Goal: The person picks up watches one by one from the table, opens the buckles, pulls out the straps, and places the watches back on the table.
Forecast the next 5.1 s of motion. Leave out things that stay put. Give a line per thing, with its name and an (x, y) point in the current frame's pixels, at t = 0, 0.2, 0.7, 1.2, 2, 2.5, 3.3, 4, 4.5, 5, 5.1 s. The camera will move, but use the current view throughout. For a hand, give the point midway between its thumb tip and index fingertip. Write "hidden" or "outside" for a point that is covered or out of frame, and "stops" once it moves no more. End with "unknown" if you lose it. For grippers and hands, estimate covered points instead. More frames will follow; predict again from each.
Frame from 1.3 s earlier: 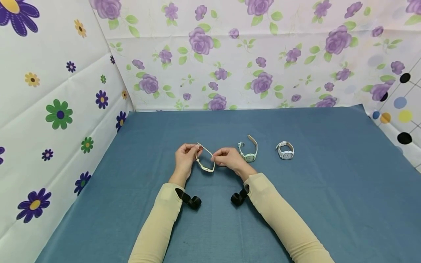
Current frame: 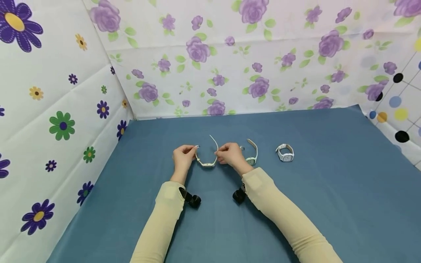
left hand: (195, 146) (196, 146) (198, 146) (199, 147) (201, 138) (221, 133) (253, 136) (273, 144) (278, 150) stops
right hand: (213, 152) (213, 151) (215, 152) (214, 152) (226, 140) (248, 131) (276, 134) (289, 142) (287, 149) stops

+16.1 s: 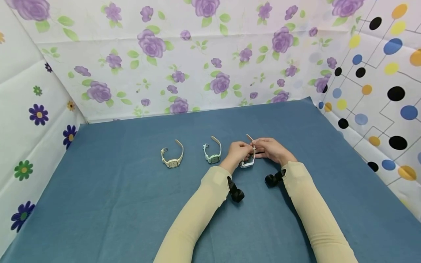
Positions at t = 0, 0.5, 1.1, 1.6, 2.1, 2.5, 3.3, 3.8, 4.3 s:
white wristwatch: (247, 164) (249, 166) (247, 164) (249, 164) (249, 163) (251, 158) (252, 153) stops
left hand: (249, 147) (252, 151) (249, 147) (246, 144) (239, 139) (238, 136) (239, 138) (238, 139) (232, 133)
right hand: (248, 143) (247, 143) (246, 147) (248, 150) (249, 151) (252, 146) (255, 140) (254, 140) (255, 130)

